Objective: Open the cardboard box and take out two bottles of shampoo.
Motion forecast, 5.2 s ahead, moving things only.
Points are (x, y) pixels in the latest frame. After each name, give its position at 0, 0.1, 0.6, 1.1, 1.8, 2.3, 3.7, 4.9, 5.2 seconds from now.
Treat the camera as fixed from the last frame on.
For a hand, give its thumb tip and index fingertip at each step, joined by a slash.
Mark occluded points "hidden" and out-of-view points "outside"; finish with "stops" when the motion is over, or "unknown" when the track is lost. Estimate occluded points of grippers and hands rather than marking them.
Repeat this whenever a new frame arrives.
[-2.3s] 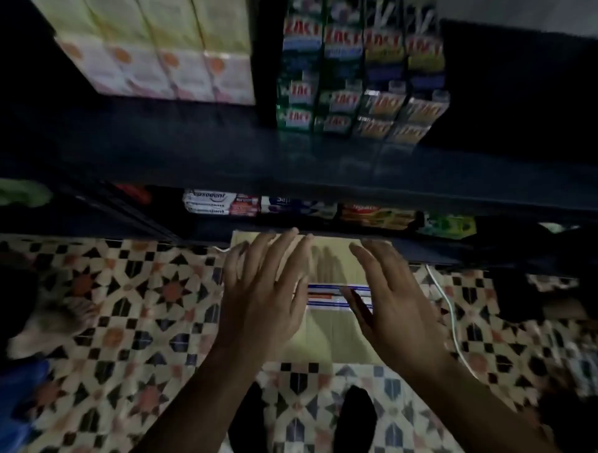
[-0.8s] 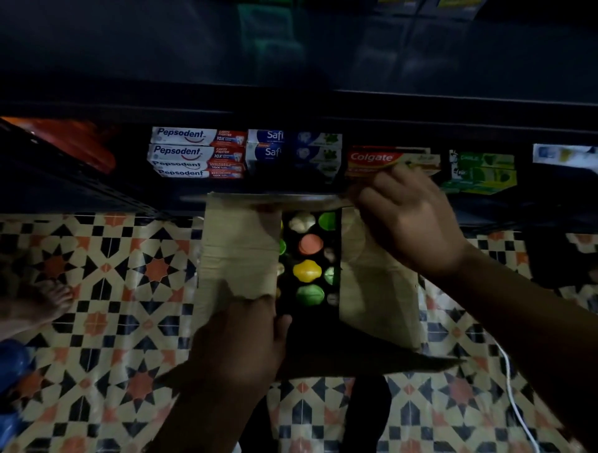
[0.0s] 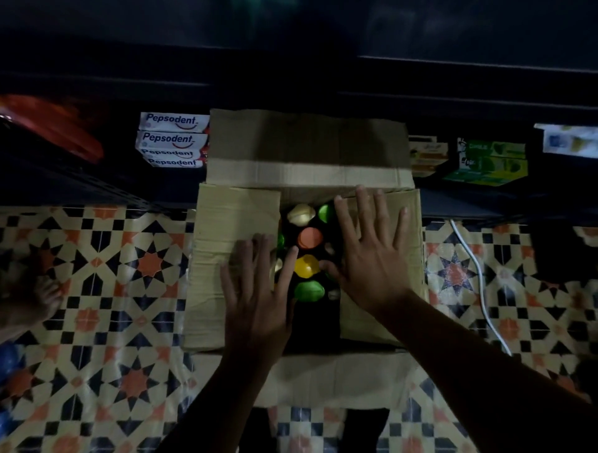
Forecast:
orange shampoo bottle: hidden hidden (234, 213) (234, 213) (234, 213) hidden (274, 230) (286, 222) (288, 245)
yellow shampoo bottle: hidden hidden (265, 216) (265, 216) (265, 216) (259, 223) (316, 246) (350, 227) (354, 242)
left hand: (291, 301)/(286, 250) (281, 306)/(285, 248) (231, 309)/(243, 245) (237, 282)/(211, 216) (246, 282)/(245, 231) (246, 218)/(248, 198) (300, 182)/(303, 159) (314, 205)/(291, 168) (325, 225)/(291, 166)
right hand: (320, 257)/(344, 198) (323, 276)/(338, 213) (347, 274)/(358, 228) (372, 292)/(412, 236) (318, 271)/(325, 225) (260, 225)/(261, 201) (320, 206)/(359, 178) (321, 209)/(381, 174) (317, 219)/(372, 163)

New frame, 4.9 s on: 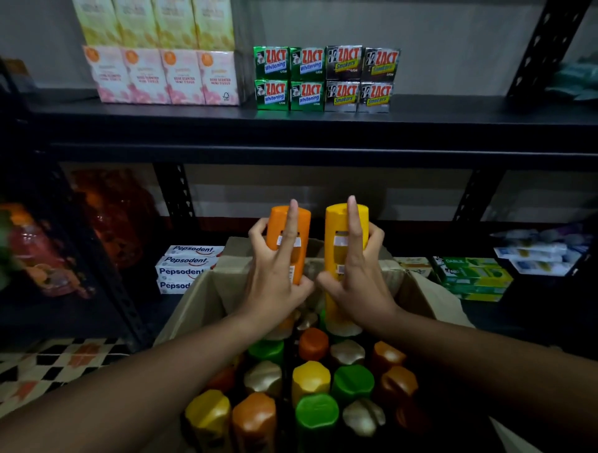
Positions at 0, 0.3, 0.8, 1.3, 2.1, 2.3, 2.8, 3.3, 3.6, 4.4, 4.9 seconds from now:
orange shampoo bottle: (285, 269) (287, 296) (279, 316) (278, 309) hidden hidden hidden hidden hidden hidden hidden
yellow shampoo bottle: (346, 269) (354, 290) (358, 319) (357, 319) hidden hidden hidden hidden hidden hidden hidden
left hand: (312, 276)/(289, 203) (325, 290)/(289, 208) (312, 306)/(310, 233) (312, 302)/(307, 232) unknown
right hand: (319, 270)/(356, 197) (315, 279)/(349, 201) (320, 300)/(329, 231) (317, 304)/(327, 231) unknown

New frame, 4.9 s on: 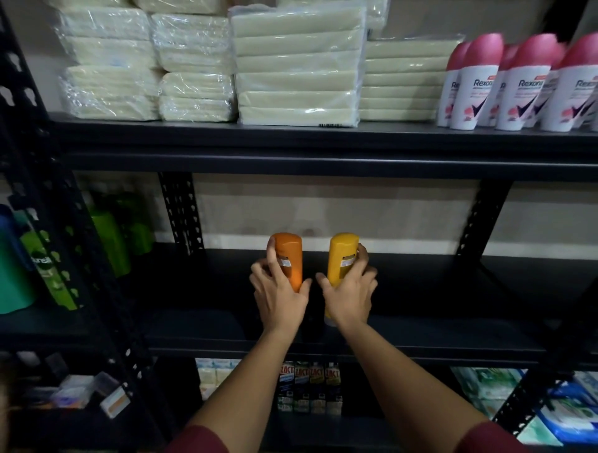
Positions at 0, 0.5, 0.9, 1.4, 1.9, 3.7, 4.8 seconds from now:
orange shampoo bottle: (289, 277) (284, 280) (284, 282) (284, 283) (286, 284) (204, 251) (200, 249)
yellow shampoo bottle: (340, 278) (338, 282) (337, 283) (334, 284) (332, 285) (268, 254) (263, 251)
left hand: (312, 282)/(268, 241) (304, 281)/(264, 239) (302, 283)/(263, 238) (299, 286)/(271, 254) (299, 294)/(266, 250) (214, 279)/(191, 256) (212, 262)/(195, 215)
right hand: (319, 275)/(362, 247) (317, 276)/(353, 251) (310, 281)/(342, 261) (317, 288)/(344, 251) (324, 292)/(354, 239) (256, 283)/(278, 253) (252, 251)/(269, 214)

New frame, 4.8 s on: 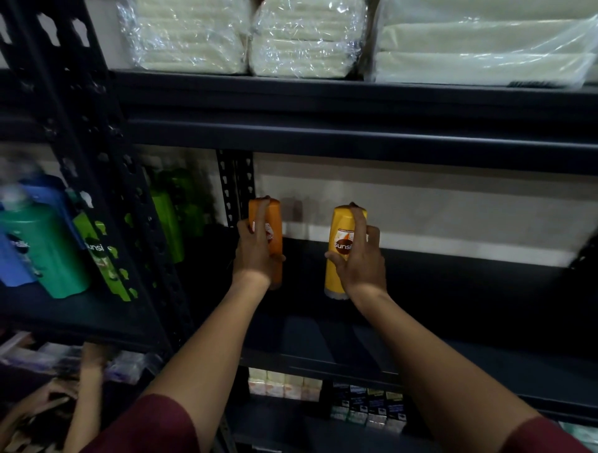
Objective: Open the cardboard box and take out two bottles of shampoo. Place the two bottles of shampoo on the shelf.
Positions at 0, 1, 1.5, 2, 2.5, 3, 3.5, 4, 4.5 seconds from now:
left hand: (279, 259)/(263, 203) (280, 260)/(264, 202) (282, 261)/(265, 203) (288, 266)/(252, 209) (281, 289)/(247, 243) (287, 269)/(248, 225) (297, 261)/(248, 221) (361, 320)/(343, 297) outside
right hand: (329, 251)/(355, 207) (330, 250)/(355, 208) (333, 253)/(357, 207) (326, 265)/(373, 213) (323, 293)/(369, 257) (327, 281)/(368, 234) (327, 274)/(376, 232) (390, 327)/(420, 312) outside

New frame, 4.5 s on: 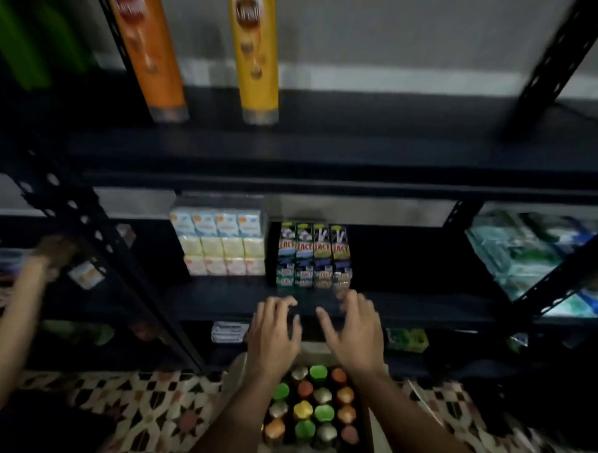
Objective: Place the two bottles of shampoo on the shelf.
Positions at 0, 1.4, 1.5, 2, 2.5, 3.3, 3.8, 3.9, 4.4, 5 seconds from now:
gold shampoo bottle: (299, 374) (301, 373) (301, 374) (301, 383) (299, 392) (298, 387) (299, 379) stops
green shampoo bottle: (319, 374) (317, 375) (317, 377) (320, 387) (319, 396) (323, 388) (326, 383) stops
left hand: (299, 317)/(295, 305) (306, 376)/(302, 364) (304, 375)/(301, 363) (304, 358)/(307, 345) (301, 352)/(298, 341) (310, 358)/(307, 348) (315, 368)/(305, 350) (315, 368)/(304, 351) (311, 363)/(300, 341) (310, 366)/(307, 340)
right hand: (322, 307)/(338, 306) (313, 376)/(324, 357) (313, 374)/(327, 356) (319, 363)/(326, 359) (328, 356)/(326, 346) (317, 356)/(325, 347) (314, 366)/(329, 350) (313, 366)/(328, 350) (313, 362)/(330, 345) (313, 363)/(321, 341)

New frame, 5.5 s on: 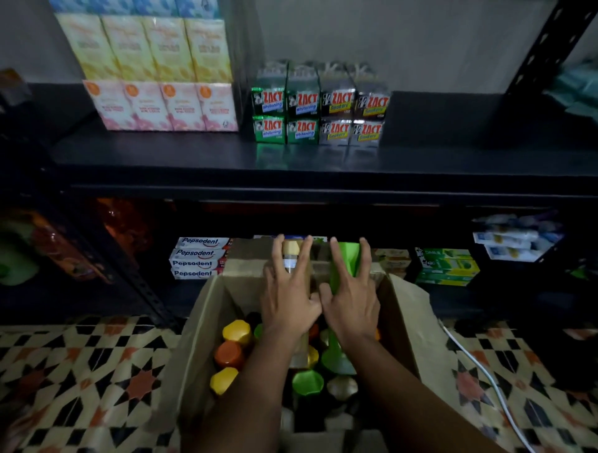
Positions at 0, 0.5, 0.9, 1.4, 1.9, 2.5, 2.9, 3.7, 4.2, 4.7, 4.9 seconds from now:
gold shampoo bottle: (294, 301) (301, 157) hidden hidden hidden hidden hidden hidden hidden hidden hidden
green shampoo bottle: (343, 306) (420, 166) hidden hidden hidden hidden hidden hidden hidden hidden hidden
left hand: (318, 290)/(309, 235) (356, 144)/(332, 21) unknown
right hand: (324, 285)/(338, 236) (360, 149)/(392, 16) unknown

